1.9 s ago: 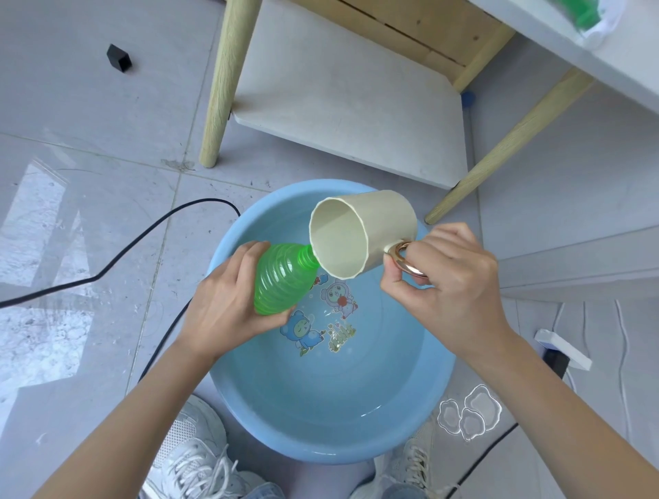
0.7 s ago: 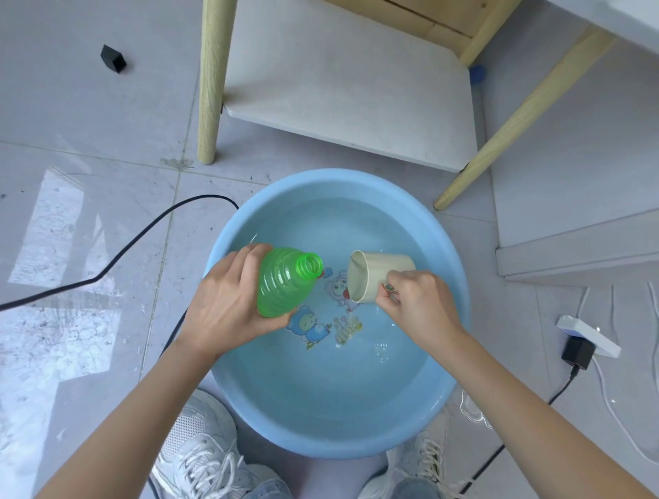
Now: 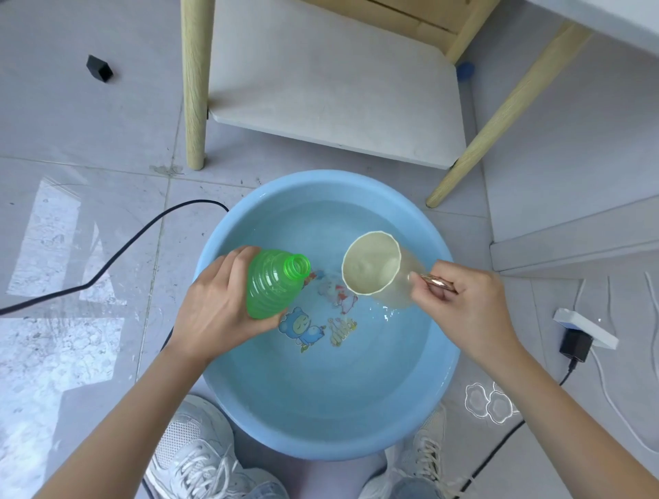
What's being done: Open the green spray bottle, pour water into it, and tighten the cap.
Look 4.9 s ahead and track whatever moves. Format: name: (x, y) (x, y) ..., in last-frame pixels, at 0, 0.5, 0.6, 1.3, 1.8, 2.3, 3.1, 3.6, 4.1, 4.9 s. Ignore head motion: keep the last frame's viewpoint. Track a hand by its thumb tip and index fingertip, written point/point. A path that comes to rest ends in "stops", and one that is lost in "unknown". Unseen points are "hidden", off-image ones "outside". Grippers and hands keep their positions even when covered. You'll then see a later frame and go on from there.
green ribbed bottle: (273, 282) (271, 280) (271, 280) (271, 278) (270, 280) (271, 281) (270, 281) (271, 281) (269, 273) (293, 232)
cream mug with metal handle: (381, 269) (348, 246) (343, 247) (322, 245) (315, 245) (317, 244) (355, 239) (369, 254) (350, 253) (396, 297)
left hand: (287, 304)/(254, 251) (285, 306)/(256, 247) (286, 305)/(255, 247) (283, 304)/(254, 247) (284, 303)/(253, 247) (284, 304)/(254, 247) (285, 305)/(253, 247) (291, 304)/(254, 249) (294, 302)/(257, 240) (345, 281)/(270, 187)
right hand: (411, 276)/(450, 301) (391, 257)/(429, 287) (388, 256)/(423, 283) (379, 239)/(412, 270) (376, 236)/(407, 268) (375, 240)/(409, 269) (398, 243)/(437, 278) (402, 268)/(394, 295) (363, 295)/(358, 305) (470, 229)/(457, 208)

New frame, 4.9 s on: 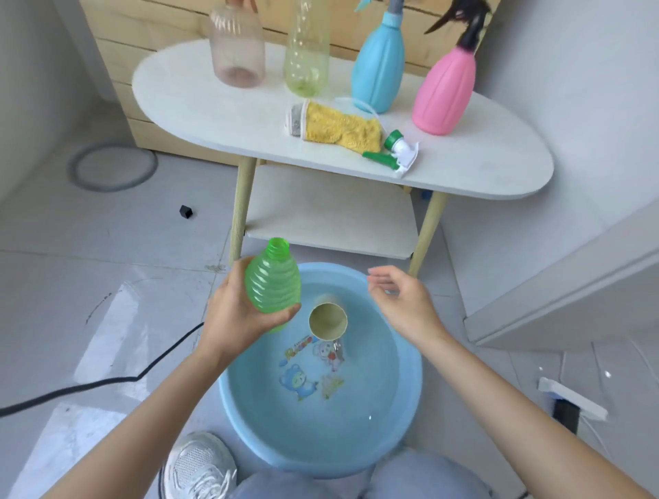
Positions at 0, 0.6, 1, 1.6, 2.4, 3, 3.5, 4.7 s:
green ribbed bottle: (273, 283) (309, 192) (339, 126) (320, 98) (319, 105) (349, 147) (374, 163) (362, 132)
white and green spray head: (397, 153) (397, 153) (397, 153) (403, 156) (558, 71) outside outside outside
left hand: (299, 308)/(264, 263) (350, 227)/(294, 159) (379, 166)/(335, 97) (361, 135)/(315, 78) (365, 143)/(307, 70) (387, 190)/(332, 111) (424, 217)/(359, 127) (409, 182)/(352, 83)
right hand: (372, 283)/(366, 273) (453, 168)/(451, 143) (406, 161)/(419, 119) (392, 189)/(400, 151) (560, 54)/(563, 59) outside outside outside

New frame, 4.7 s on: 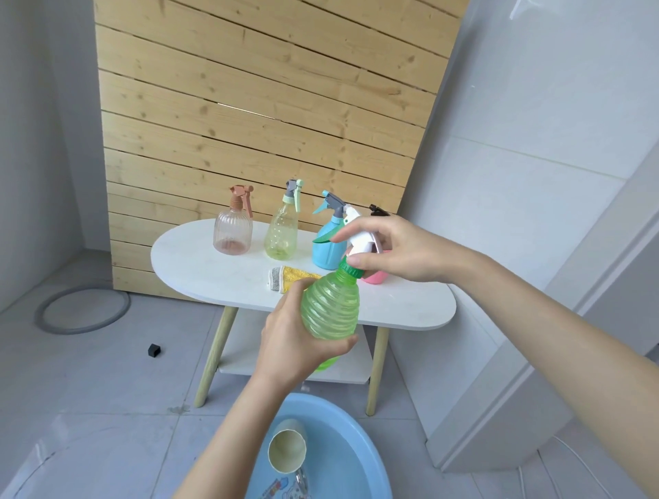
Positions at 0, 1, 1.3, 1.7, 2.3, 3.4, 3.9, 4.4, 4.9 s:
white and green spray head: (356, 239) (354, 237) (360, 245) (369, 244) (375, 266) (370, 241) (373, 240) (378, 241) (378, 246)
right hand: (347, 257)/(333, 241) (349, 271)/(337, 252) (341, 272)/(339, 259) (336, 268)/(353, 264) (357, 286)/(364, 277) (355, 246)/(398, 231) (356, 257)/(351, 237) (354, 260)/(353, 241) (344, 264)/(353, 253)

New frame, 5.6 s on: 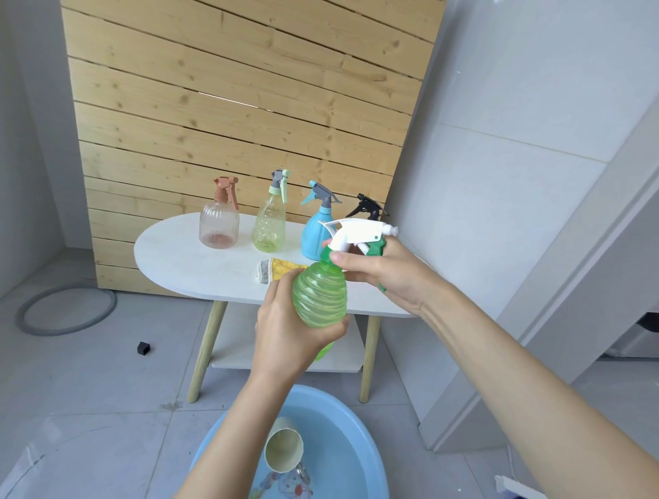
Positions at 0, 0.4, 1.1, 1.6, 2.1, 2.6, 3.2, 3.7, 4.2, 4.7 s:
green ribbed bottle: (319, 299) (317, 294) (319, 297) (317, 298) (326, 298) (324, 298) (322, 297) (324, 304) (325, 307) (331, 306)
white and green spray head: (359, 235) (354, 233) (355, 235) (348, 229) (357, 227) (355, 230) (353, 231) (343, 230) (340, 237) (351, 234)
left hand: (346, 318)/(313, 271) (342, 313)/(304, 264) (346, 316)/(308, 270) (345, 313)/(311, 270) (354, 319)/(323, 272) (355, 311)/(321, 268) (351, 312)/(318, 268) (355, 319)/(325, 279) (362, 324)/(328, 278) (367, 336)/(315, 281)
right hand: (327, 260)/(329, 253) (309, 251)/(323, 246) (314, 241)/(325, 256) (374, 273)/(334, 235) (340, 252)/(339, 196) (309, 252)/(333, 214) (325, 255)/(327, 215) (330, 248)/(321, 212) (328, 246)/(327, 223) (331, 241)/(333, 221)

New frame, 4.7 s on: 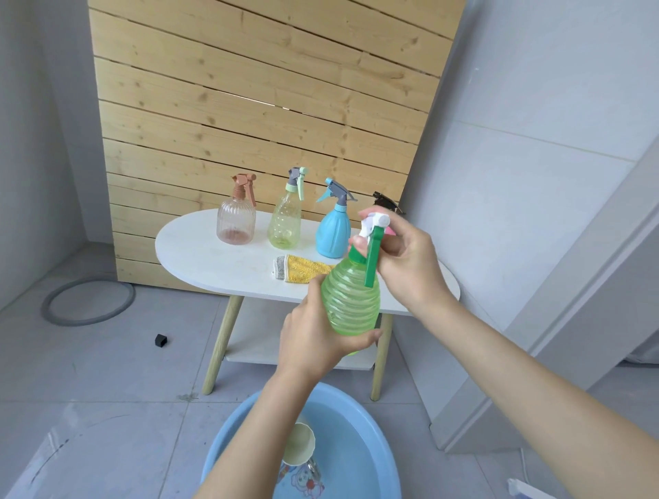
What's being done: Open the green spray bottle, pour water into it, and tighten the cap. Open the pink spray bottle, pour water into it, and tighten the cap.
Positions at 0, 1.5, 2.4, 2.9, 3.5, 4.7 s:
green ribbed bottle: (350, 302) (462, 252) (436, 245) (430, 245) stops
white and green spray head: (373, 231) (463, 224) (443, 222) stops
pink bottle: (389, 231) (389, 231) (389, 231) (389, 231) (389, 231) (413, 239)
black spray head: (385, 201) (385, 201) (385, 201) (385, 201) (385, 201) (438, 174)
left hand: (387, 333)/(335, 277) (447, 283)/(427, 252) (425, 263)/(411, 245) (418, 265)/(415, 246) (395, 249)/(365, 218) (440, 269)/(386, 204)
right hand: (353, 238)/(356, 218) (466, 217)/(462, 222) (448, 220)/(445, 220) (460, 212)/(453, 222) (391, 206)/(397, 188) (450, 185)/(452, 183)

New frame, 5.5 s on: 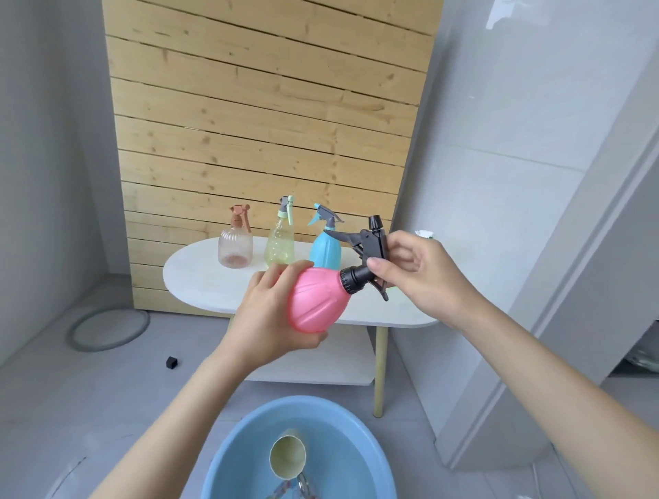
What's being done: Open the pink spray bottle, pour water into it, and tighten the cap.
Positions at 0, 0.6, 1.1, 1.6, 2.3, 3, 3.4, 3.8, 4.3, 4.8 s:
pink bottle: (314, 299) (279, 309) (284, 311) (288, 315) (287, 317) (286, 316) (272, 318) (281, 329) (305, 311) (300, 318)
black spray head: (369, 253) (342, 292) (335, 283) (334, 287) (337, 299) (373, 269) (407, 259) (415, 263) (392, 299) (367, 302)
left hand: (326, 338)/(311, 265) (291, 346)/(274, 276) (295, 346)/(277, 278) (295, 351)/(280, 283) (291, 353)/(277, 284) (297, 351)/(273, 287) (288, 347)/(257, 296) (308, 347)/(271, 308) (326, 322)/(294, 292) (318, 329)/(292, 301)
right hand: (367, 260)/(368, 258) (350, 260)/(337, 261) (352, 268)/(338, 254) (353, 260)/(351, 268) (349, 294)/(331, 276) (374, 279)/(375, 267) (412, 267)/(405, 263) (417, 273)/(412, 269) (391, 307)/(390, 304) (367, 309)/(367, 308)

